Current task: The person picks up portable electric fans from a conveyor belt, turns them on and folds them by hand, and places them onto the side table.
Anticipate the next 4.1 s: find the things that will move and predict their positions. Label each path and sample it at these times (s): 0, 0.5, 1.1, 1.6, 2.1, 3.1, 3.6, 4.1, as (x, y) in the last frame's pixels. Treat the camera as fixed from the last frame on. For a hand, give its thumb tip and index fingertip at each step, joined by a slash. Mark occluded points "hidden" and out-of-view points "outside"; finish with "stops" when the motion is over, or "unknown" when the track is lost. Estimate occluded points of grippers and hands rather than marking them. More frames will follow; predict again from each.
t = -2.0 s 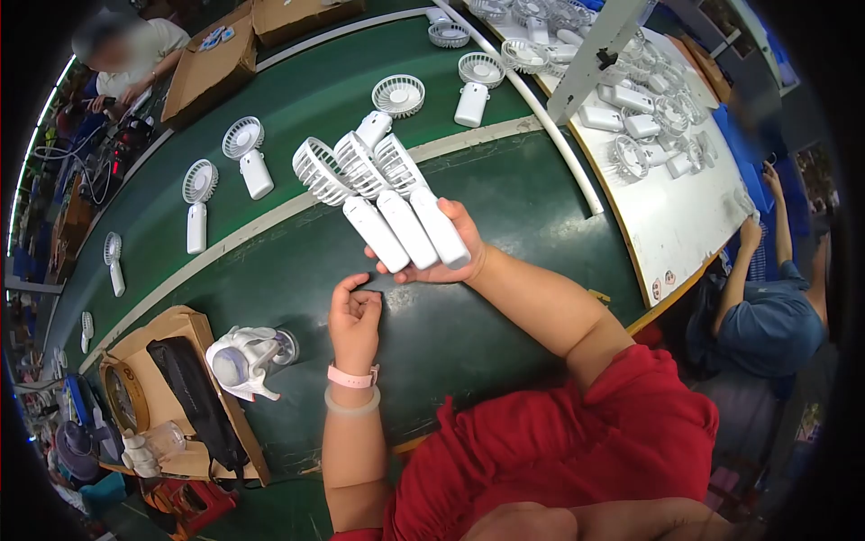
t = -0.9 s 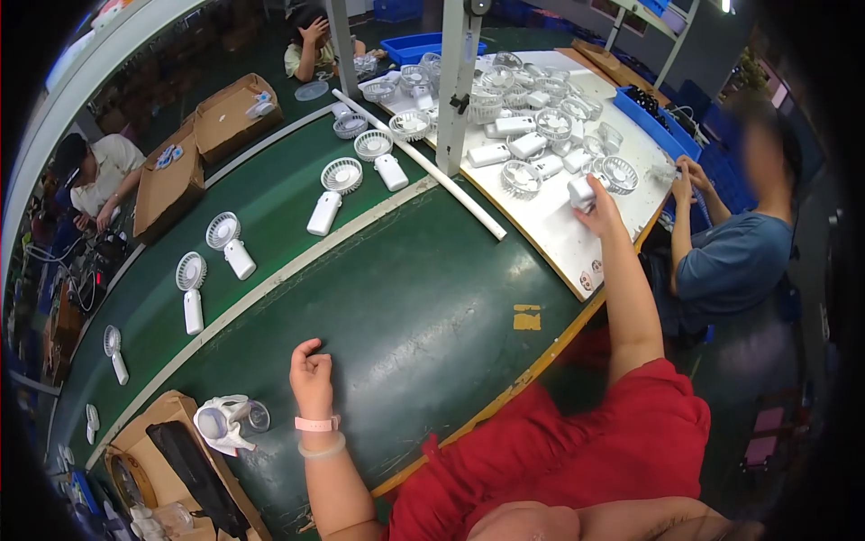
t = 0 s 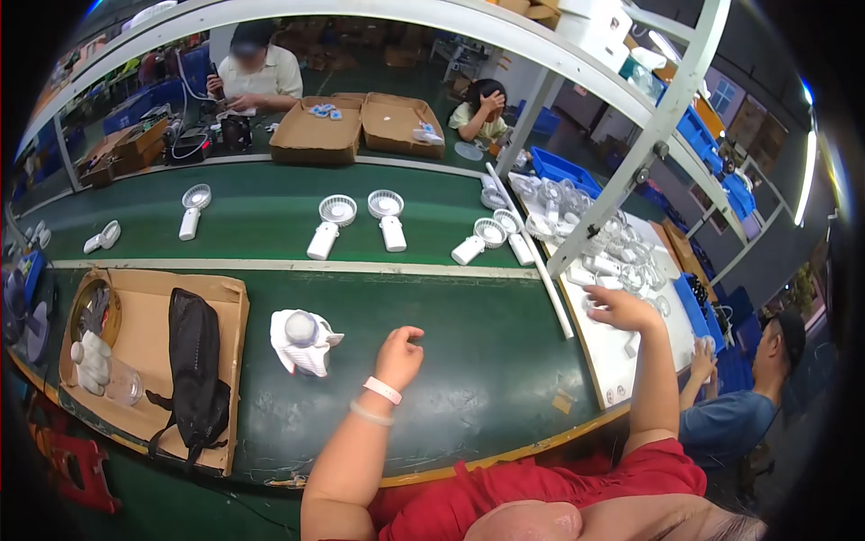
white handheld fan: (330, 226) (330, 226) (330, 226) (370, 216) (382, 220) (443, 270) (441, 276) (440, 277)
left hand: (417, 348)/(418, 334) (413, 345)/(414, 333) (407, 340)/(407, 325) (407, 338)/(407, 325) (408, 340)/(408, 325) (430, 355)/(424, 325) stops
right hand: (591, 314)/(589, 290) (471, 212)/(433, 174) (351, 269)/(340, 246) (352, 263)/(351, 248) (365, 247)/(369, 239) (444, 290)/(427, 276) (441, 290)/(427, 286) (437, 293)/(427, 284)

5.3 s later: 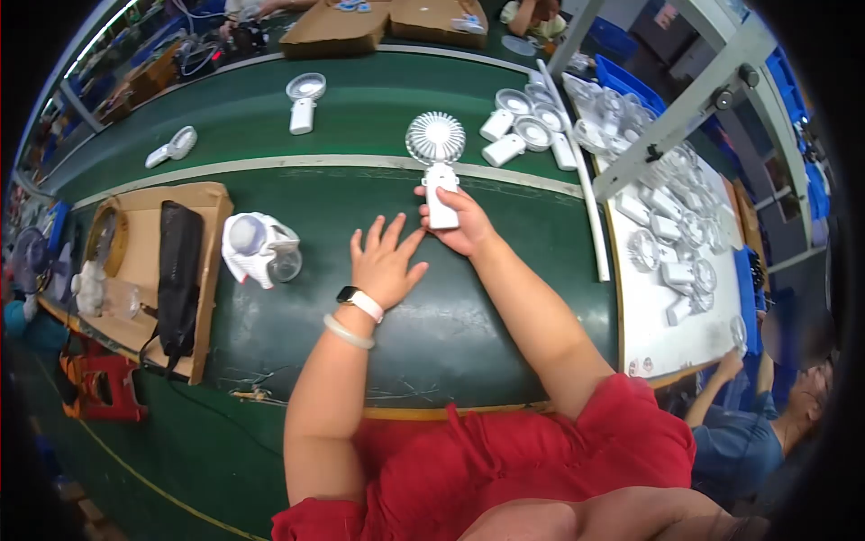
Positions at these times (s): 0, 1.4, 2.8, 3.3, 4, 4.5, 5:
white handheld fan: (438, 165) (423, 181) (379, 188) (373, 193) (372, 194) (376, 195) (381, 196)
white handheld fan: (304, 103) (304, 103) (304, 103) (391, 112) (451, 186) (431, 207) (420, 211)
left hand: (421, 265)/(421, 230) (427, 245)/(406, 207) (415, 232)/(400, 207) (412, 236)/(400, 213) (409, 233)/(400, 216) (412, 238)/(405, 222) (413, 241)/(407, 214)
right hand: (441, 189)/(429, 180) (424, 200)/(415, 183) (410, 209)/(402, 197) (391, 139)/(391, 116) (472, 201)/(446, 176) (460, 189)/(438, 180) (448, 199)/(440, 183)

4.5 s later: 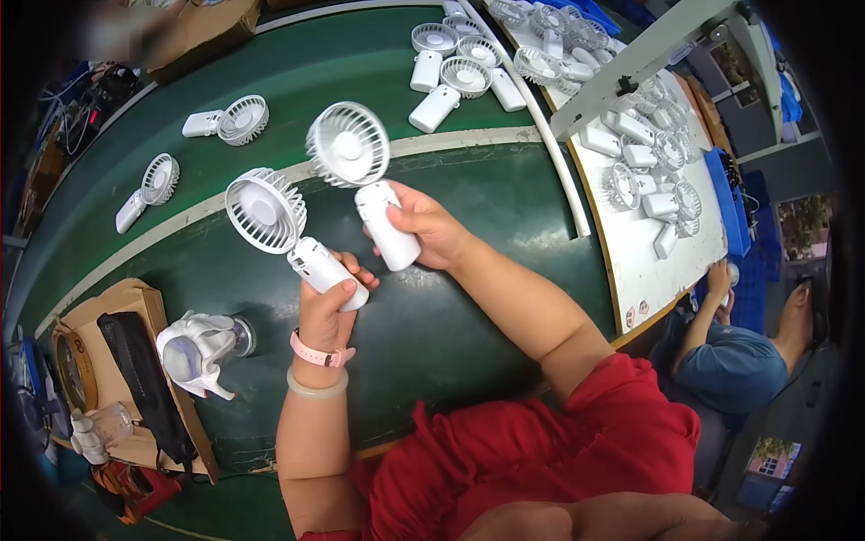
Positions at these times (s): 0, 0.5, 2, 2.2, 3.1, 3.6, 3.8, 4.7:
white handheld fan: (368, 185) (398, 179) (308, 220) (306, 220) (348, 206) (352, 205) (354, 204) (362, 206)
white handheld fan: (450, 92) (450, 92) (459, 86) (454, 75) (397, 168) (382, 186) stops
left hand: (354, 282)/(339, 260) (356, 286)/(338, 247) (316, 276)/(327, 232) (321, 283)/(329, 232) (337, 296)/(335, 232) (342, 296)/(330, 231) (343, 295)/(328, 229) (370, 286)/(345, 235)
right hand: (393, 199)/(363, 188) (382, 212)/(367, 189) (451, 112)/(459, 99) (492, 113)/(467, 98) (419, 182)/(391, 173) (395, 209)/(380, 189) stops

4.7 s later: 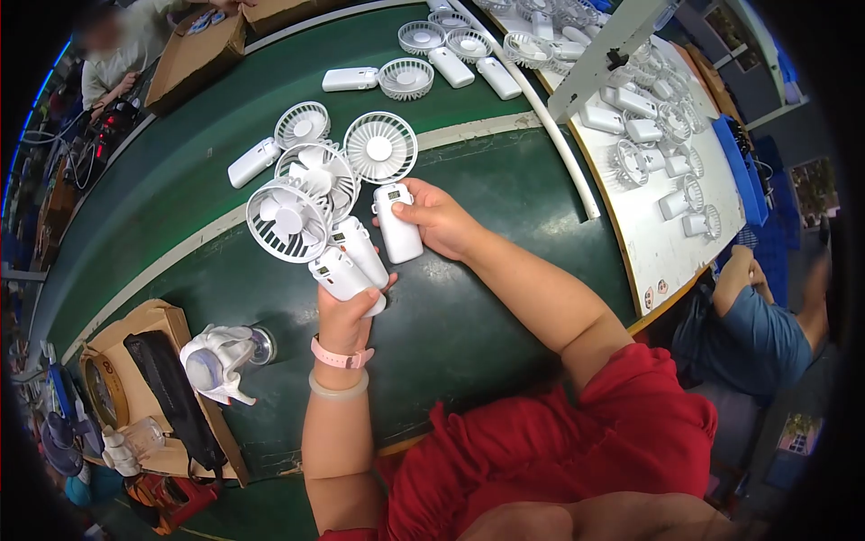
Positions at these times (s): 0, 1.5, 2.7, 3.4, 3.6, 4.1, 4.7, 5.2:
white handheld fan: (315, 254) (341, 221) (700, 177) hidden hidden hidden hidden hidden
white handheld fan: (339, 216) (372, 207) (707, 180) hidden hidden hidden hidden hidden
white handheld fan: (389, 185) (414, 204) (716, 181) hidden hidden hidden hidden hidden
white handheld fan: (612, 122) (612, 122) (612, 122) (612, 122) (612, 122) (614, 118) (654, 132) (571, 151)
left hand: (377, 288)/(350, 240) (411, 295)/(350, 233) (396, 278)/(393, 255) (457, 275)/(464, 250) (536, 222)/(547, 201) (643, 143)/(638, 119) (655, 143)/(651, 137) (637, 232)/(622, 203)
right hand: (392, 209)/(379, 190) (444, 237)/(364, 229) (721, 173)/(708, 168) (515, 194)/(503, 185) (459, 203)/(446, 195) (471, 170)/(468, 149) (462, 207)/(460, 188) (445, 230)/(439, 222)

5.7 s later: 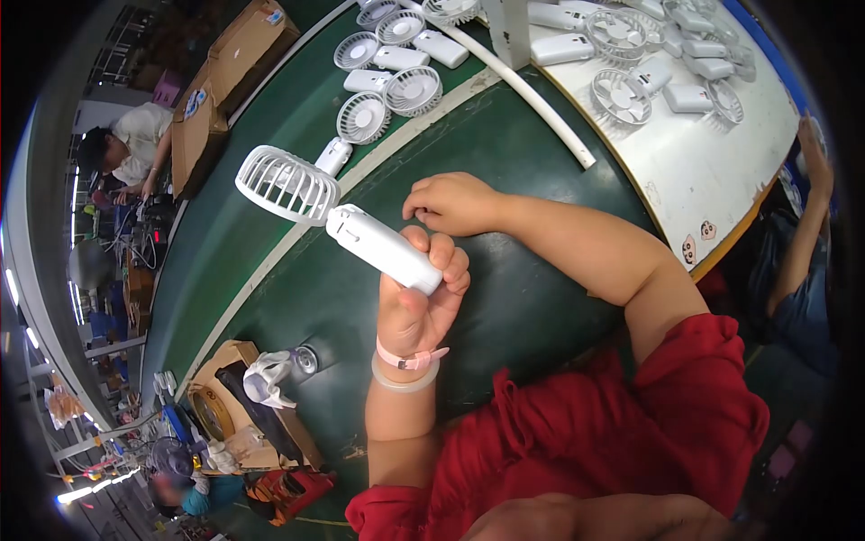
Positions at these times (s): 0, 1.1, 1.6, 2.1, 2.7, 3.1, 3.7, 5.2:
white handheld fan: (338, 220) (343, 202) (352, 203) (329, 206) (309, 207) (271, 173) hidden hidden
white handheld fan: (347, 138) (347, 138) (347, 138) (347, 138) (347, 138) (347, 138) (353, 133) (284, 251)
white handheld fan: (392, 87) (392, 87) (392, 87) (392, 87) (392, 87) (392, 87) (392, 87) (347, 133)
left hand: (393, 305)/(424, 238) (348, 300)/(390, 255) (345, 300)/(390, 262) (327, 286)/(367, 263) (306, 273)/(344, 254) (289, 173)/(293, 170) (354, 159)/(336, 130) (301, 273)/(315, 242)
right hand: (424, 214)/(415, 214) (423, 214)/(412, 213) (421, 214)/(413, 213) (423, 214)/(413, 215) (424, 213)/(414, 213) (424, 213)/(414, 215) (423, 211)/(414, 212) (344, 170)/(331, 166)

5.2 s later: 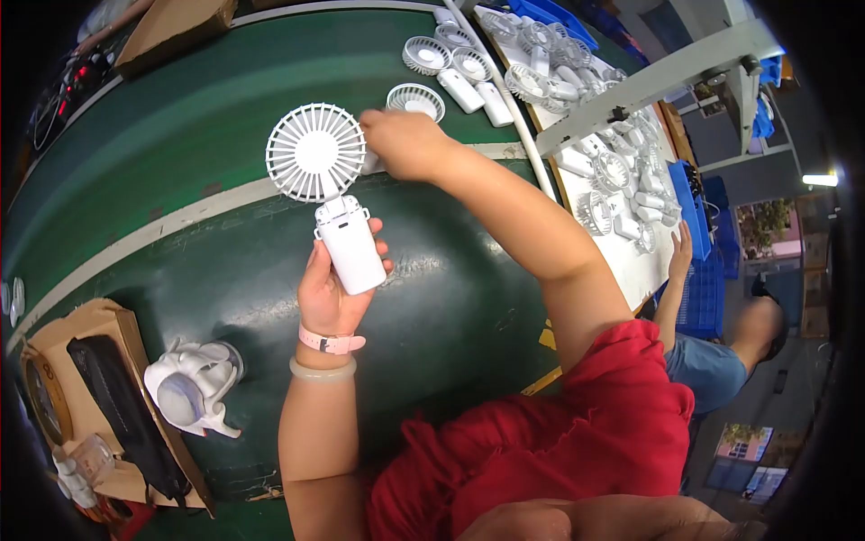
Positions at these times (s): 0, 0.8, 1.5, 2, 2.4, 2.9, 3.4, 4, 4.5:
white handheld fan: (333, 199) (339, 219) (336, 218) (340, 216) (344, 218) (324, 222) (327, 222) (342, 224) (337, 211)
white handheld fan: (404, 119) (415, 167) (416, 169) (418, 170) (417, 168) (409, 180) (412, 182) (420, 177) (368, 193)
left hand: (311, 239)/(347, 209) (363, 240)/(349, 211) (359, 242)/(338, 210) (359, 243)/(341, 213) (353, 242)/(343, 217) (379, 263)/(362, 238) (387, 272)/(352, 206) (398, 275)/(365, 206) (367, 263)/(355, 204)
right hand: (386, 151)/(372, 139) (465, 200)/(406, 184) (460, 186)/(396, 179) (462, 187)/(398, 181) (454, 178)/(395, 180) (419, 203)/(401, 185) (417, 206)/(401, 183) (422, 206)/(405, 182) (425, 129)/(433, 108)

